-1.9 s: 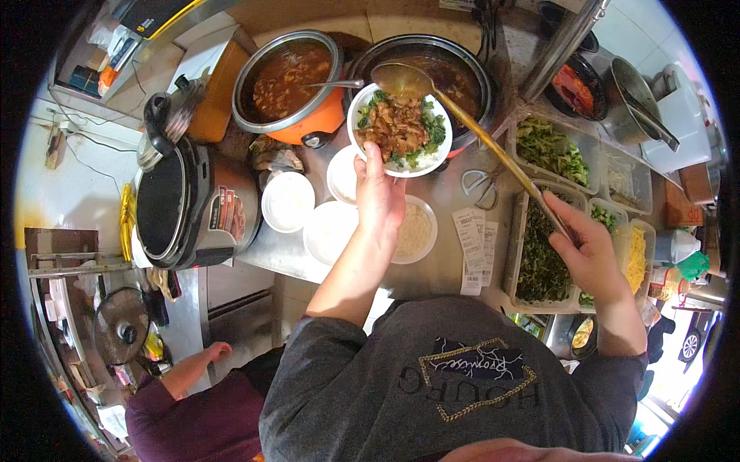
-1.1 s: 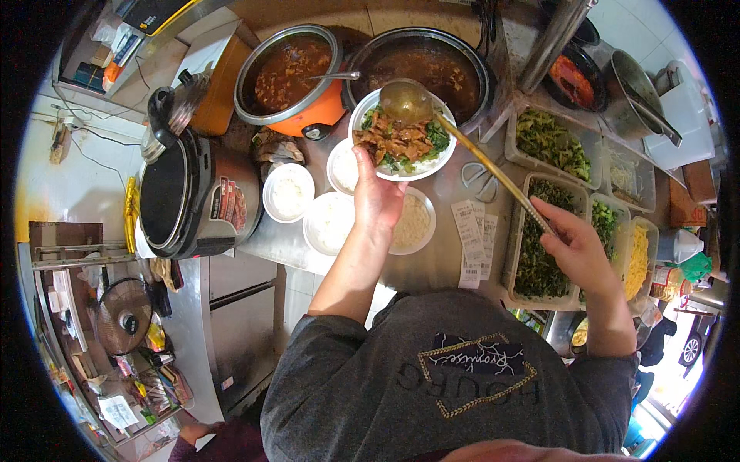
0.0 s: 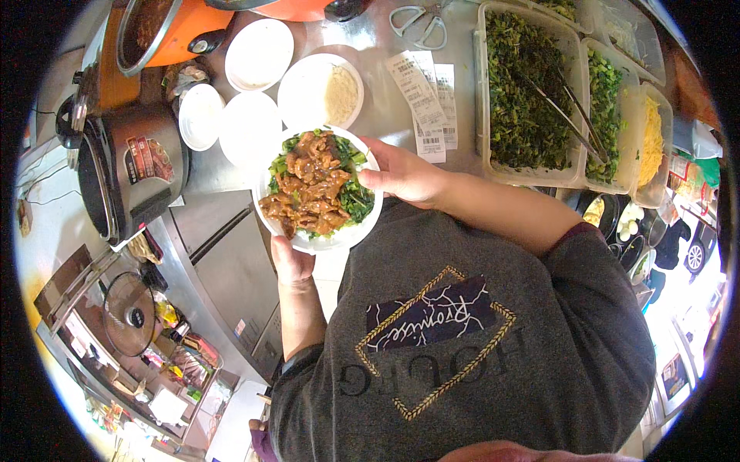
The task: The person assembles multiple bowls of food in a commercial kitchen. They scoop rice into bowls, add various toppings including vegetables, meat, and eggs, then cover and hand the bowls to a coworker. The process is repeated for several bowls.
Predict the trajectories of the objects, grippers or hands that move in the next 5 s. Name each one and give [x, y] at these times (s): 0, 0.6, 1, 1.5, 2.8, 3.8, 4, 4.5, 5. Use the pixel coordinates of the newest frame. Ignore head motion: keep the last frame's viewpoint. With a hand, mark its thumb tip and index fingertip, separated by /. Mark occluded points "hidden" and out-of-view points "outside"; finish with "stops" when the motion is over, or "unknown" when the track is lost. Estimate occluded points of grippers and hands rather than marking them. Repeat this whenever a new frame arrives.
white bowl of meat and chopped greens: [317, 188] [306, 170] [298, 169] [369, 117] [625, 253] [618, 286] [625, 276] [634, 243] [634, 240]
peeled boiled egg: hidden hidden hidden hidden [614, 254] [610, 280] [617, 272] [624, 247] [624, 246]
pale meatball: hidden hidden hidden hidden hidden [632, 282] [639, 270] [648, 224] [647, 221]
left hand: [274, 239]/[284, 192] [281, 236]/[286, 175] [255, 208]/[274, 170] [313, 125]/[344, 101] [636, 235]/[627, 232] [633, 266]/[623, 268] [640, 254]/[631, 255] [648, 221]/[635, 216] [647, 217]/[633, 216]
right hand: [360, 173]/[333, 141] [352, 169]/[334, 128] [376, 181]/[363, 137] [518, 218]/[512, 205] [607, 318]/[616, 322] [580, 358]/[591, 351] [587, 354]/[598, 351] [669, 257]/[668, 249] [662, 271]/[664, 264]

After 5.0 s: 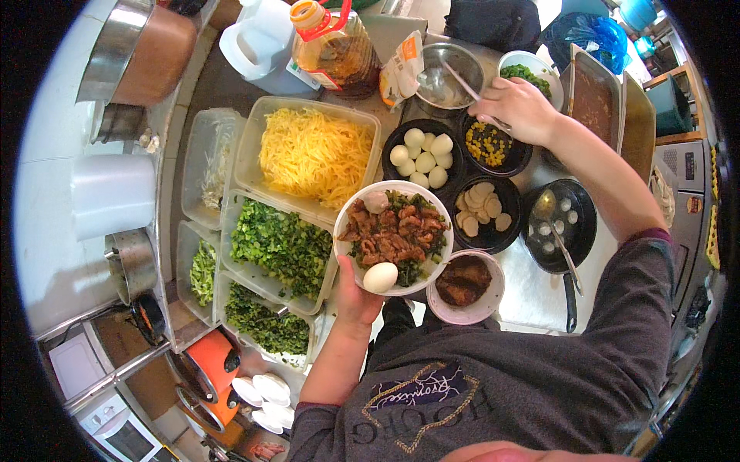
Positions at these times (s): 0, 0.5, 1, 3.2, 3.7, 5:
white bowl of meat and chopped greens: [393, 238] [393, 231] [383, 198] [315, 382] [308, 380] [308, 380]
peeled boiled egg: [380, 277] [382, 272] [376, 239] [330, 391] [318, 389] [320, 389]
pale meatball: [376, 202] [376, 195] [360, 161] [297, 384] [286, 376] [291, 375]
left hand: [338, 253]/[366, 231] [339, 248]/[363, 227] [334, 220]/[357, 200] [315, 405]/[314, 390] [294, 403]/[302, 383] [314, 400]/[307, 404]
right hand: [489, 116]/[478, 110] [489, 109]/[485, 109] [502, 75]/[488, 83] [140, 266]/[121, 263] [291, 374]/[282, 365] [284, 336]/[272, 326]

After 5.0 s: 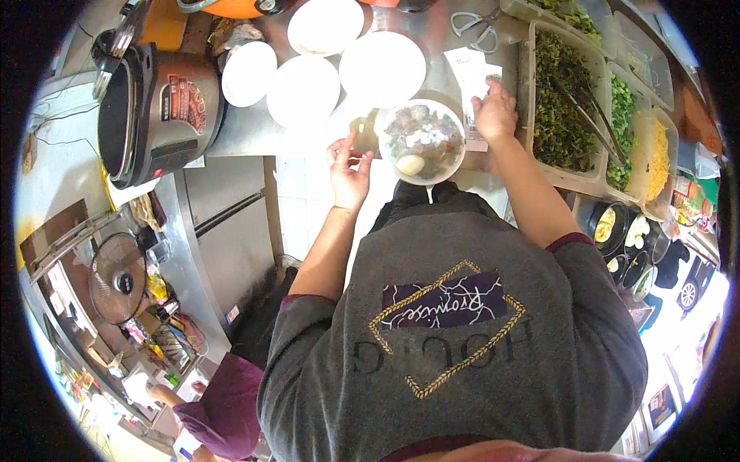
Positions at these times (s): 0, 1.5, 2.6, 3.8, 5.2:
white bowl of meat and chopped greens: [422, 142] [423, 148] [198, 288] [207, 309] hidden
clear plastic lid: [422, 141] [423, 146] [197, 286] [207, 306] hidden
paper order receipt: [468, 81] [421, 166] [208, 298] hidden hidden
white bowl of rice with broccoli: [383, 69] [383, 69] [383, 69] [394, 67] [577, 41]
metal tongs: [592, 118] [592, 118] hidden [600, 111] [585, 28]
left hand: [373, 156]/[359, 145] [400, 160]/[390, 149] [199, 298]/[199, 291] [357, 87]/[359, 92] [501, 44]/[502, 50]
right hand: [479, 98]/[491, 81] [434, 145]/[448, 117] [345, 208]/[347, 197] [613, 148]/[624, 118] [599, 46]/[602, 33]

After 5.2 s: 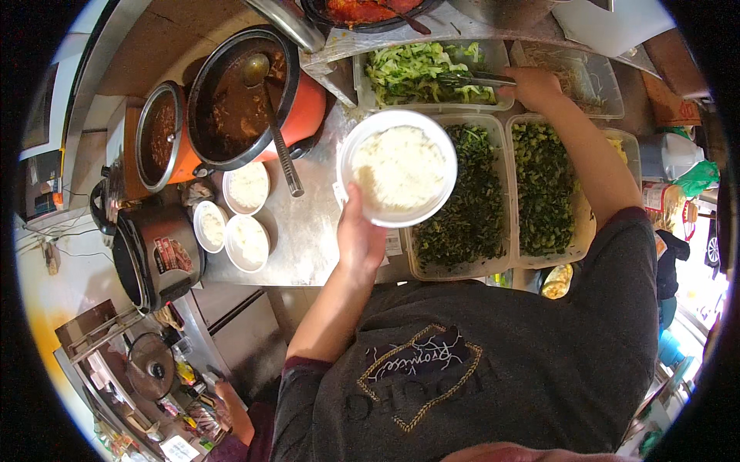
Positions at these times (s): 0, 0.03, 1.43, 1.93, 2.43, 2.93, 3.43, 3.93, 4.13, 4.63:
long brass-colored ladle: [273, 121] [273, 121] [273, 121] [273, 121] [273, 121] [251, 101] [262, 122] [268, 92] [269, 113] [270, 114]
white bowl of rice with broccoli: [397, 167] [402, 161] [384, 145] [375, 170] [270, 268] [220, 284] [212, 270] [199, 254] stops
metal tongs: [476, 80] [477, 80] [467, 100] [453, 76] [453, 105] stops
left hand: [344, 191]/[366, 178] [351, 181]/[372, 170] [340, 163]/[363, 151] [337, 187]/[366, 166] [257, 271]/[278, 249] [219, 298]/[233, 274] [213, 280]/[227, 255] [201, 265]/[216, 239] stops
right hand: [502, 90]/[505, 68] [503, 91]/[507, 70] [513, 123]/[505, 95] [468, 84]/[473, 52] [284, 114]/[292, 131] [287, 103]/[266, 87] [292, 119]/[293, 108] [301, 106]/[294, 85] [286, 125]/[283, 106] [294, 122]/[293, 108]

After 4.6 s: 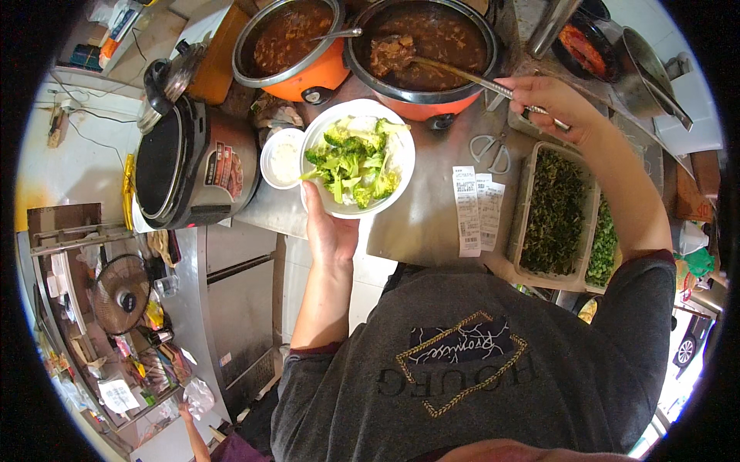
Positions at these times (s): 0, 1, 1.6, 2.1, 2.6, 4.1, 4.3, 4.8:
long brass-colored ladle: [468, 76] [463, 106] [483, 71] [503, 101] [503, 101] [503, 101] [503, 101] hidden
white bowl of rice with broccoli: [357, 158] [383, 105] [382, 121] [361, 203] [371, 211] [407, 219] [402, 226] [396, 224]
gray kitchen scissors: [494, 148] [494, 148] [494, 148] [495, 143] [503, 175] [475, 189] [491, 170] [355, 117]
left hand: [303, 182]/[326, 162] [332, 124]/[356, 113] [324, 141]/[356, 127] [311, 214]/[335, 200] [323, 219]/[344, 208] [363, 219]/[384, 212] [358, 224]/[377, 217] [360, 205]/[379, 204]
right hand: [518, 96]/[501, 84] [554, 190]/[536, 145] [526, 92]/[510, 84] [483, 143]/[504, 139] [510, 199]/[515, 180] [496, 199]/[502, 175] [474, 159]/[481, 166] [474, 212]/[469, 205]

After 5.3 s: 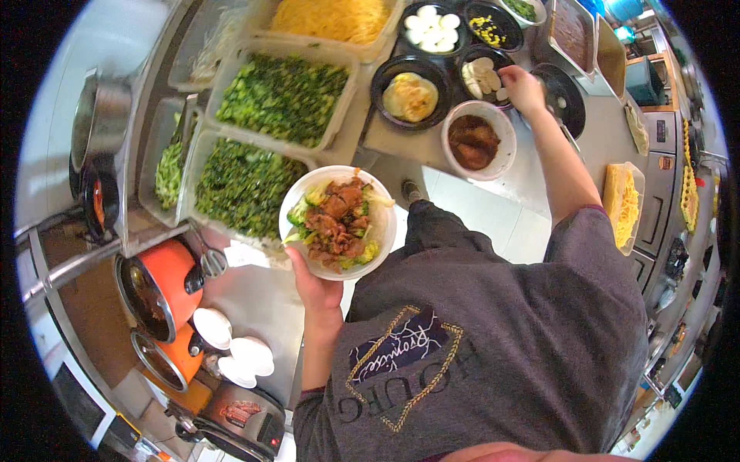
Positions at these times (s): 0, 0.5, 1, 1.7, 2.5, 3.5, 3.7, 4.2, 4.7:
long steel serving spoon: hidden hidden hidden [507, 149] [495, 166] [503, 152] hidden hidden hidden
white bowl of rice with broccoli: [338, 223] [355, 188] [371, 157] [366, 156] [391, 147] [319, 185] [257, 252] [241, 332] [242, 317]
bunch of pale round slices: [483, 74] [438, 96] [379, 152] [360, 143] [385, 132] [310, 169] [243, 243] [230, 331] [232, 319]
bunch of pale round slices: hidden [423, 115] [423, 115] [392, 147] [398, 156] [337, 180] [269, 244] [244, 324] [246, 310]
pair of pale meatballs: hidden hidden hidden hidden [474, 139] [321, 214] [264, 278] [258, 309] [254, 329]
right hand: [498, 76]/[499, 72] [453, 99]/[453, 92] [427, 100]/[421, 96] [426, 136]/[423, 124] [519, 196]/[517, 195] [506, 156]/[512, 143] [366, 126]/[362, 115] [80, 68]/[86, 69] [267, 188]/[274, 180]

